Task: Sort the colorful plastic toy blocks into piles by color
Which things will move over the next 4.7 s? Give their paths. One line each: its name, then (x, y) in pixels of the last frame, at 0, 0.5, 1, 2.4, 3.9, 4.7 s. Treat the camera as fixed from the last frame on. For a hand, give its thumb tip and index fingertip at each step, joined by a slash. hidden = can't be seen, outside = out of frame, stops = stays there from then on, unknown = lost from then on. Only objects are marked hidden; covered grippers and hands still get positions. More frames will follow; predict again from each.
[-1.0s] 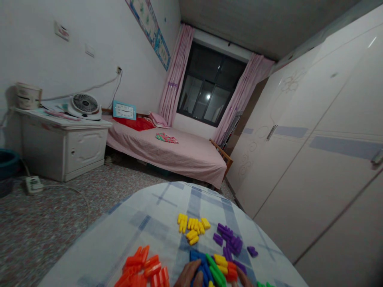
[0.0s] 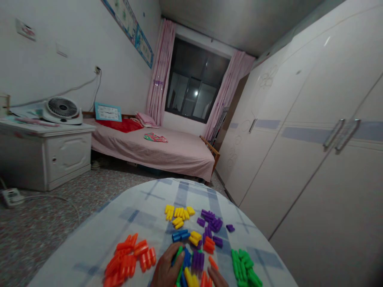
heap of mixed-color blocks: (194, 269) outside outside outside outside outside
left hand: (184, 252)/(185, 247) (186, 256)/(187, 246) (200, 265)/(200, 258) (197, 243)/(195, 230) (191, 262)/(187, 248) outside

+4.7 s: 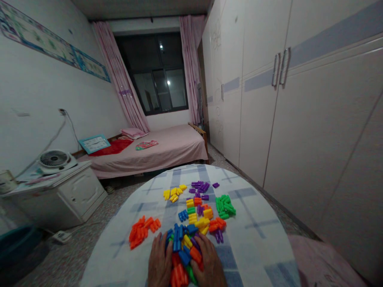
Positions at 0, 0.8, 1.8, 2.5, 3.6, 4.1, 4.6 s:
heap of mixed-color blocks: (187, 249) (192, 232) (190, 242) stops
left hand: (170, 250)/(172, 240) (171, 212)/(176, 212) (174, 210)/(179, 209) stops

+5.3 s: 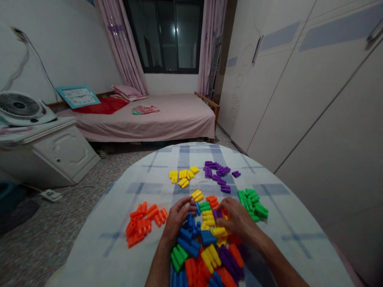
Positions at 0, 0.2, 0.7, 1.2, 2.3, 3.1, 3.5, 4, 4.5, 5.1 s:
heap of mixed-color blocks: (206, 246) (206, 246) (206, 246) (206, 246) (206, 246) (206, 246) (206, 246) (206, 258) (208, 270) (208, 270)
purple plastic block: (217, 215) (218, 214) (217, 208) (225, 179) (221, 183) hidden hidden hidden hidden hidden
left hand: (190, 203)/(192, 198) (190, 203)/(193, 199) (190, 203)/(192, 198) (190, 202)/(192, 198) (187, 201)/(189, 196) (194, 206)/(194, 201) (189, 230)/(187, 218) (180, 283)/(182, 260) (175, 282)/(180, 263) (174, 282)/(179, 264)
right hand: (219, 216)/(220, 211) (218, 221)/(218, 214) (220, 205)/(221, 210) (223, 177)/(221, 176) (215, 212)/(212, 205) (234, 223)/(228, 215) (249, 246)/(243, 228) (236, 281)/(235, 248) (241, 268)/(241, 246) (240, 278)/(233, 249)

